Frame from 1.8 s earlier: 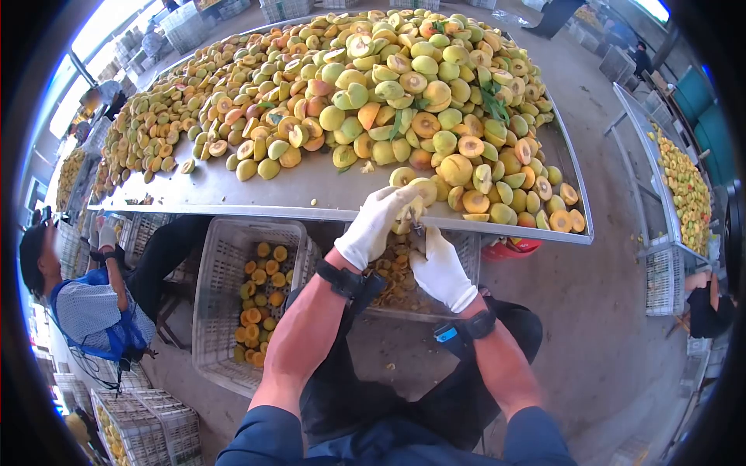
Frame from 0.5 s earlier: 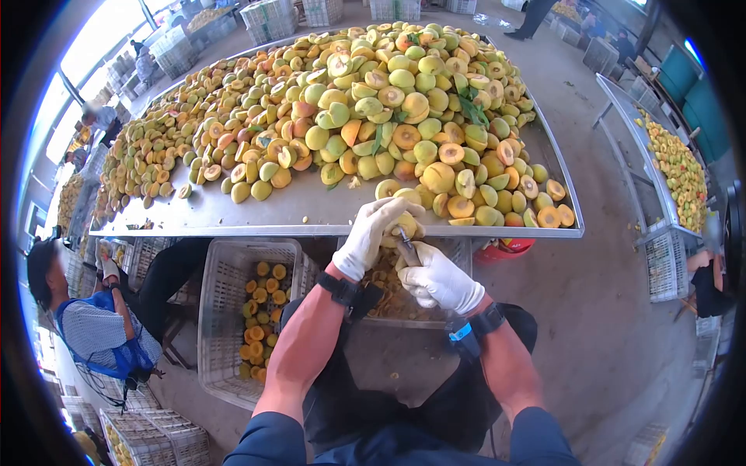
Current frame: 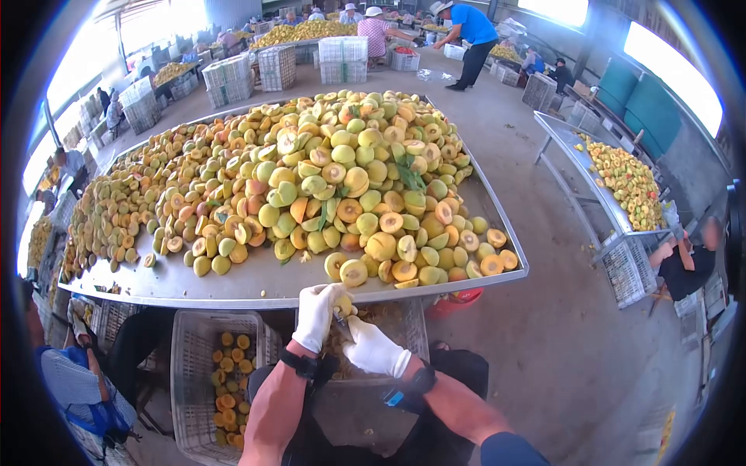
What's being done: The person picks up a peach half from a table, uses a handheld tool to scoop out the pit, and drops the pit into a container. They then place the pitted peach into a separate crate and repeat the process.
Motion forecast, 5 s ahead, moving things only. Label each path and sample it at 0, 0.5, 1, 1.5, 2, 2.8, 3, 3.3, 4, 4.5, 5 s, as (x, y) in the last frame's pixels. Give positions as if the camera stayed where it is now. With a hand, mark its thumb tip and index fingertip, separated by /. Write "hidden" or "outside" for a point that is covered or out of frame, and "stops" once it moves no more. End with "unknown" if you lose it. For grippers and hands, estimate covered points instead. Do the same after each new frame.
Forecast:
metal pitting tool: (343, 325) (346, 328) (345, 329) (362, 323) (364, 307) (394, 283) (388, 277) (374, 274) (345, 298) (346, 313) (339, 312)
pale yellow peach half: (344, 304) (348, 309) (347, 311) (324, 286) hidden hidden hidden hidden hidden hidden hidden
yellow-green peach half: (353, 273) (353, 273) (353, 273) (353, 273) (353, 273) (374, 304) (361, 297) (347, 282) (327, 289) (331, 298) (332, 295)
left hand: (339, 287)/(349, 297) (351, 293)/(355, 303) (349, 297)/(361, 305) (308, 268)/(328, 269) (285, 292)/(276, 286) (371, 315)/(379, 275) (362, 299)/(358, 272) (323, 264)/(349, 258) (317, 268)/(337, 265) (322, 276)/(339, 276) (318, 277)/(331, 277)
right hand: (345, 342)/(344, 328) (346, 348)/(341, 334) (349, 353)/(347, 350) (370, 335)/(375, 328) (375, 322)/(380, 315) (384, 295)/(392, 287) (374, 291)/(372, 296) (360, 284)/(356, 287) (347, 313)/(355, 306) (350, 327)/(356, 316) (343, 328)/(346, 317)

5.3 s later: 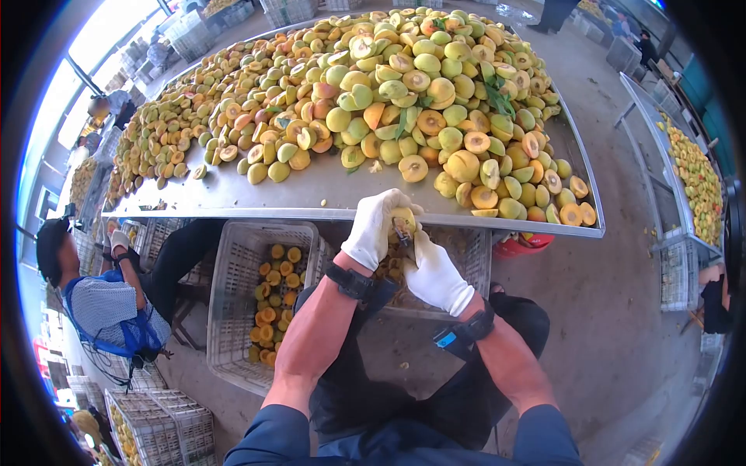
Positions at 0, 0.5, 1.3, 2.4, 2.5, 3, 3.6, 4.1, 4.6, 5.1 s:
metal pitting tool: (406, 240) (402, 238) (406, 240) (435, 241) (432, 244) (414, 244) (435, 257) (441, 247) (447, 248) (439, 272)
yellow-green peach half: (402, 221) (403, 211) (409, 213) (436, 214) (429, 214) (421, 218) (368, 211) (424, 246) (398, 243) hidden
peach pit with yellow flesh: hidden hidden hidden hidden hidden hidden (419, 249) (431, 238) (425, 235) hidden
left hand: (402, 195)/(415, 205) (396, 190)/(408, 191) (409, 191)/(419, 202) (442, 202)/(445, 207) (436, 202)/(439, 200) (418, 198)/(433, 208) (362, 188)/(372, 194) (427, 252)/(418, 225) (414, 242)/(398, 240) (288, 231)/(273, 233)
right hand: (406, 259)/(409, 244) (399, 255)/(402, 239) (397, 261)/(391, 246) (425, 265)/(425, 262) (425, 267)/(425, 264) (413, 268)/(411, 267) (445, 274)/(444, 264) (452, 263)/(453, 254) (459, 266)/(459, 263) (451, 282)/(449, 278)

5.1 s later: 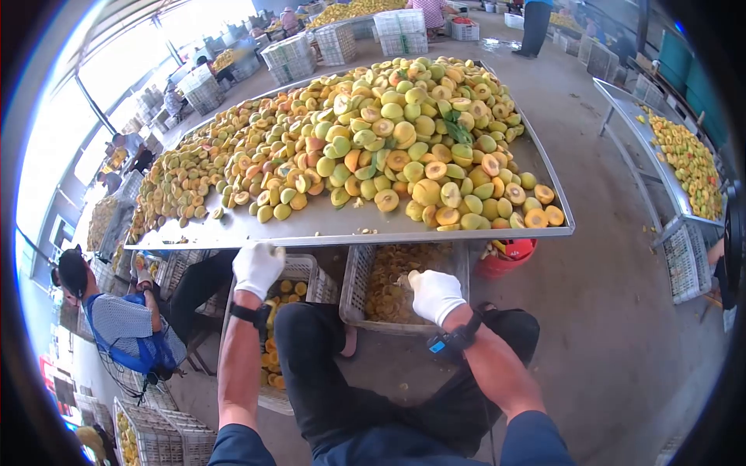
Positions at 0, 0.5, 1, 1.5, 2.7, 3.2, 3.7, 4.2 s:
metal pitting tool: (407, 280) (406, 282) (407, 279) (409, 245) (391, 250) (387, 254) (383, 260) (384, 252)
yellow peach half: (387, 200) (387, 200) (387, 209) (358, 230) (378, 238) (378, 241) (373, 238) (375, 229)
left hand: (283, 250)/(273, 253) (391, 200)/(375, 204) (392, 207)/(385, 214) (351, 223)/(365, 225) (362, 225)/(385, 223) (365, 225)/(384, 228) (361, 223)/(379, 225) (360, 217)/(378, 213)
right hand: (417, 287)/(418, 285) (420, 294)/(418, 290) (420, 292)/(418, 288) (410, 261)/(416, 247) (392, 267)/(399, 258) (385, 268)/(390, 260) (386, 266)/(389, 257) (379, 259)/(387, 251)

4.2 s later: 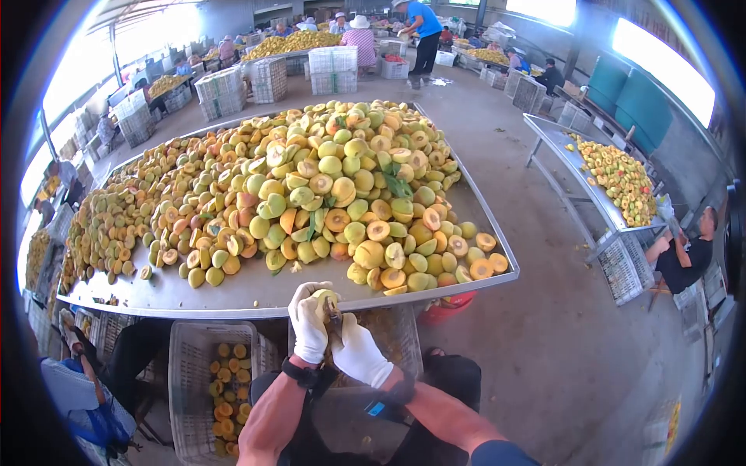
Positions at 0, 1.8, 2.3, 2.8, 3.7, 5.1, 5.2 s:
metal pitting tool: (336, 325) hidden (424, 355) (321, 321) (330, 316) hidden hidden
yellow peach half: (325, 304) hidden (344, 325) (291, 309) (318, 308) hidden hidden

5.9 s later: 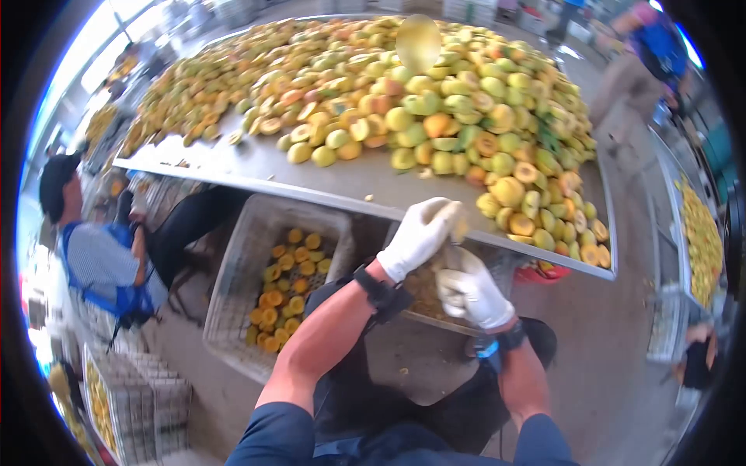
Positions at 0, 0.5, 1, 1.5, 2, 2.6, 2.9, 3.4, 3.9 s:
metal pitting tool: (452, 256) (463, 263) (477, 265) (482, 269) (481, 269) (488, 269) (491, 265) (493, 287) (501, 285)
yellow peach half: (457, 225) (466, 238) (488, 244) (483, 246) (433, 227) hidden hidden hidden hidden
left hand: (457, 213)/(461, 217) (472, 217)/(474, 226) (495, 223)/(496, 233) (487, 224)/(494, 242) (442, 220)/(440, 211) (373, 250)/(361, 227) (485, 263)/(480, 250) (497, 237)/(485, 224) (522, 211)/(508, 185)
right hand: (441, 278)/(439, 268) (452, 286)/(450, 277) (464, 287)/(464, 282) (476, 297)/(470, 289) (487, 289)/(487, 261) (495, 289)/(495, 265) (493, 292)/(493, 268) (500, 301)/(499, 287) (504, 301)/(503, 288)

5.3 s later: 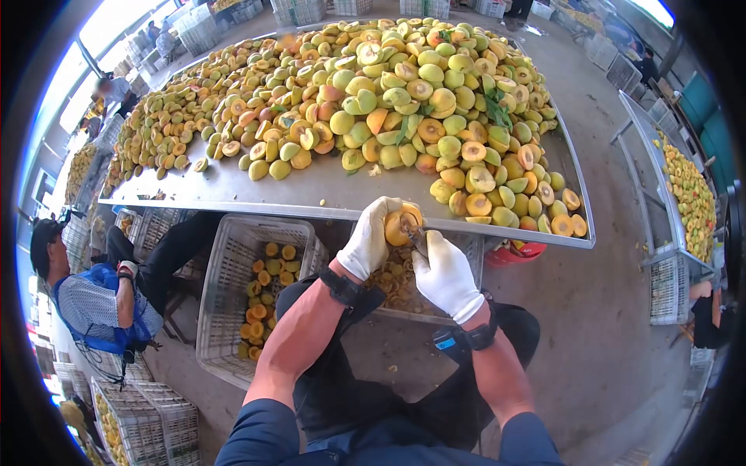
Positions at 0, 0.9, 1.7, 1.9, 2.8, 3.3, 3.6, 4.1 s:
metal pitting tool: (418, 241) (424, 240) (406, 249) (406, 248) (397, 242) (416, 236) (411, 234) (421, 242)
orange-yellow peach half: (402, 224) (415, 207) (406, 224) (406, 220) (399, 211) (420, 211) (413, 208) (426, 222)
left hand: (393, 202)/(411, 204) (428, 203)/(421, 188) (408, 200)/(411, 206) (405, 193)/(407, 199) (394, 187)/(402, 190) (421, 197)/(427, 197) (412, 190)/(415, 189) (424, 200)/(432, 213)
right hand: (416, 253)/(426, 245) (411, 254)/(415, 254) (398, 262)/(405, 251) (395, 264)/(397, 255) (389, 263)/(388, 258) (406, 257)/(404, 254) (407, 248)/(404, 251) (418, 258)/(410, 261)

